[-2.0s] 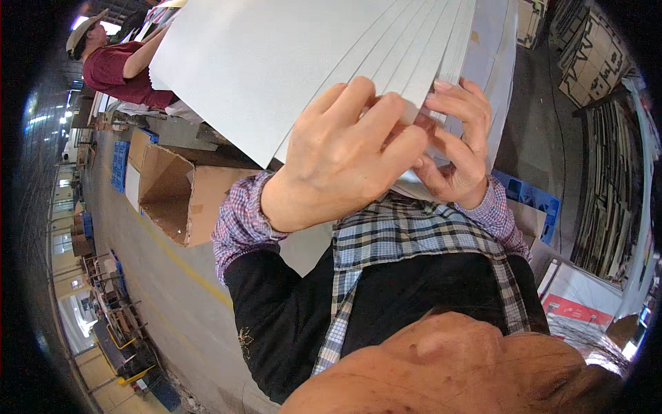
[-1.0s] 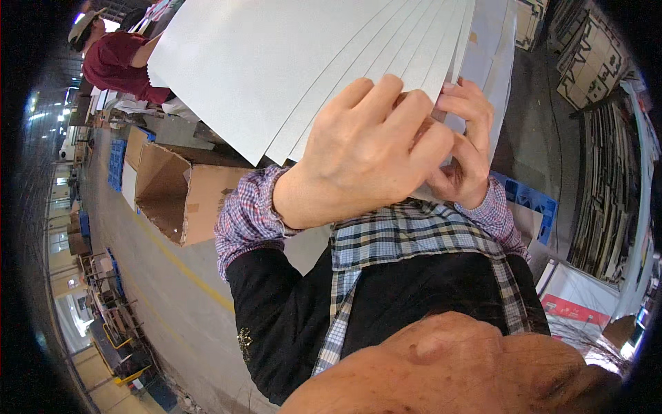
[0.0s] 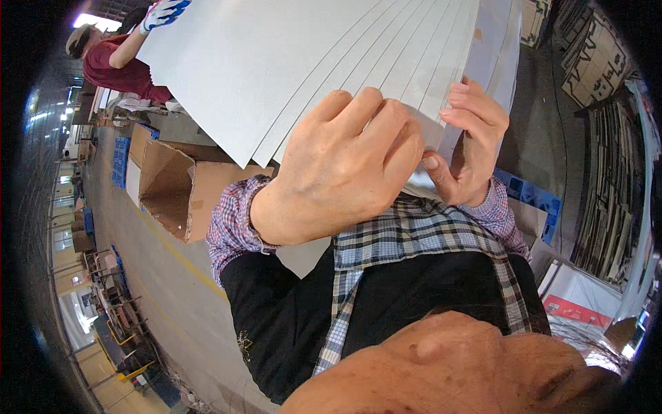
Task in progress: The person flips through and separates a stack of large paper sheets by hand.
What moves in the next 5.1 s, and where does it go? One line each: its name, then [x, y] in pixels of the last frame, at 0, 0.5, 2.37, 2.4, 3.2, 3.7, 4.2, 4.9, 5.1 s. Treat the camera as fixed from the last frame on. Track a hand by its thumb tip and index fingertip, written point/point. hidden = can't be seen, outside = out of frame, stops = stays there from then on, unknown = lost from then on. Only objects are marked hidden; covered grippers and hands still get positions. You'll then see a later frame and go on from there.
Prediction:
stack of large white paper sheets: [316, 52] [315, 49] [312, 51] [312, 52] [313, 53] [312, 50] [309, 53] [311, 50] [307, 28]
left hand: [384, 155]/[405, 129] [413, 143]/[422, 123] [389, 150]/[394, 137] [384, 150]/[389, 138] [390, 143]/[402, 122] [389, 153]/[395, 138] [383, 144]/[389, 122] [388, 151]/[391, 135] [379, 248]/[368, 238]
right hand: [416, 152]/[439, 109] [406, 156]/[419, 124] [407, 153]/[417, 119] [407, 153]/[416, 119] [414, 156]/[423, 122] [405, 149]/[416, 124] [440, 142]/[443, 112] [417, 156]/[427, 116] [478, 113]/[468, 100]

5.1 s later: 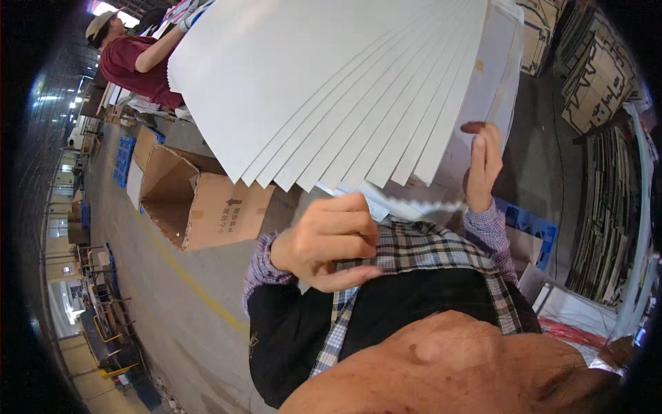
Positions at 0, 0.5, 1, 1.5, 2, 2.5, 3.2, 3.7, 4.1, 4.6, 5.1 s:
left hand: [379, 264]/[370, 254] [392, 191]/[392, 187] [397, 189]/[393, 188] [396, 190]/[397, 174] [399, 191]/[398, 185] [397, 189]/[394, 186] [399, 189]/[391, 189] stops
right hand: [475, 143]/[467, 131] [451, 131]/[447, 142] [450, 135]/[448, 142] [451, 139]/[448, 143] [455, 148]/[454, 138] [454, 147]/[453, 138] [461, 145]/[462, 140] [458, 147]/[463, 137] [461, 149]/[470, 136] [455, 148]/[471, 133] [452, 146]/[462, 136]

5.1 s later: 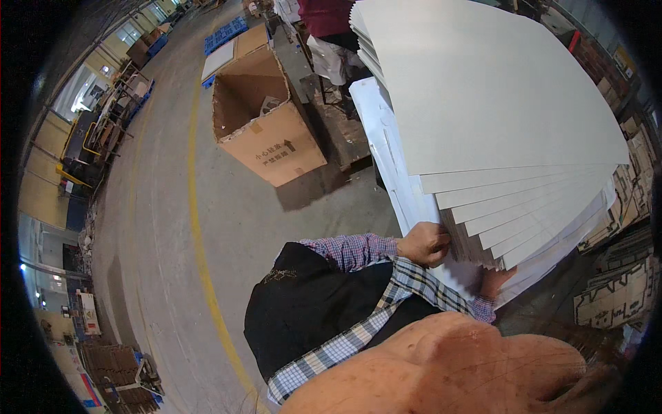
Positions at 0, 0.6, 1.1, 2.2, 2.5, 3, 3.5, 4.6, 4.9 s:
left hand: [445, 250]/[438, 245] [445, 251]/[440, 245] [443, 252]/[443, 245] [446, 249]/[443, 244] [444, 250]/[442, 245] [443, 249]/[441, 243] [444, 250]/[440, 243] [432, 255]/[429, 250] [425, 239]/[426, 225]
right hand: [494, 253]/[505, 252] [495, 254]/[507, 252] [499, 253]/[501, 249] [498, 252]/[502, 250] [495, 253]/[506, 252] [495, 251]/[500, 249] [495, 251]/[499, 250] [499, 246]/[494, 248] [502, 242]/[497, 246]

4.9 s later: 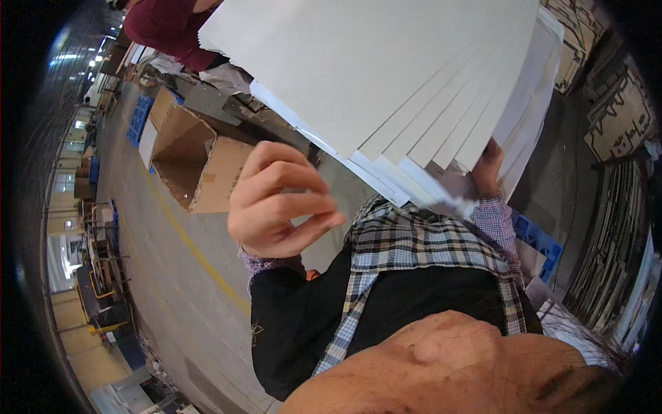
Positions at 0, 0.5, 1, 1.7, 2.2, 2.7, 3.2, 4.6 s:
stack of large white paper sheets: [378, 57] [386, 55] [383, 53] [378, 55] [382, 55] [380, 51] [377, 50] [376, 40]
left hand: [345, 211]/[330, 200] [370, 163]/[395, 154] [367, 147]/[376, 142] [391, 159]/[405, 148] [400, 162]/[428, 152] [402, 156]/[410, 151] [410, 155]/[412, 151] [431, 154]/[437, 145]

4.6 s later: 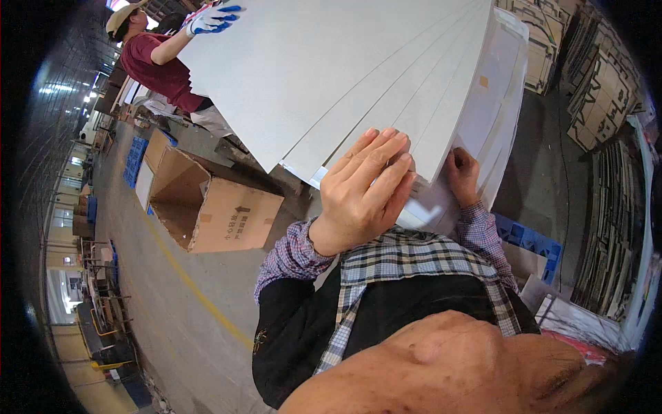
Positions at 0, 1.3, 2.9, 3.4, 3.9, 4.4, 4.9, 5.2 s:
left hand: [404, 168]/[407, 158] [330, 162]/[339, 151] [370, 163]/[378, 155] [353, 161]/[363, 137] [368, 172]/[371, 142] [374, 162]/[382, 149] [400, 175]/[402, 160] [400, 169]/[399, 160]

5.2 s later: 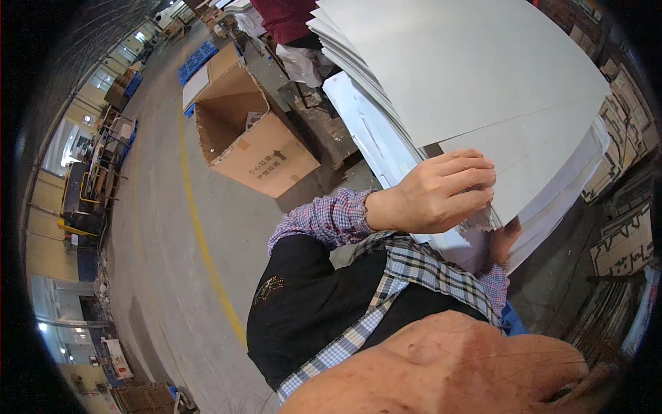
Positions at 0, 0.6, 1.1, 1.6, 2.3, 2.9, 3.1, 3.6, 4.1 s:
stack of large white paper sheets: [471, 88] [479, 88] [476, 95] [481, 113] [507, 112] [490, 107] [488, 105] [479, 103] [472, 109]
left hand: [480, 200]/[487, 192] [468, 190]/[487, 186] [464, 174]/[481, 165] [451, 155]/[467, 147] [491, 213]/[519, 213] [461, 205]/[498, 198] [467, 201]/[498, 198] [464, 201]/[485, 192] [465, 203]/[480, 195]
right hand: [504, 208]/[500, 209] [503, 207]/[498, 210] [502, 208]/[499, 214] [500, 205]/[496, 207] [500, 205]/[497, 214] [499, 206]/[497, 214] [499, 205]/[497, 214] [515, 205]/[507, 215] [528, 218]/[527, 222]

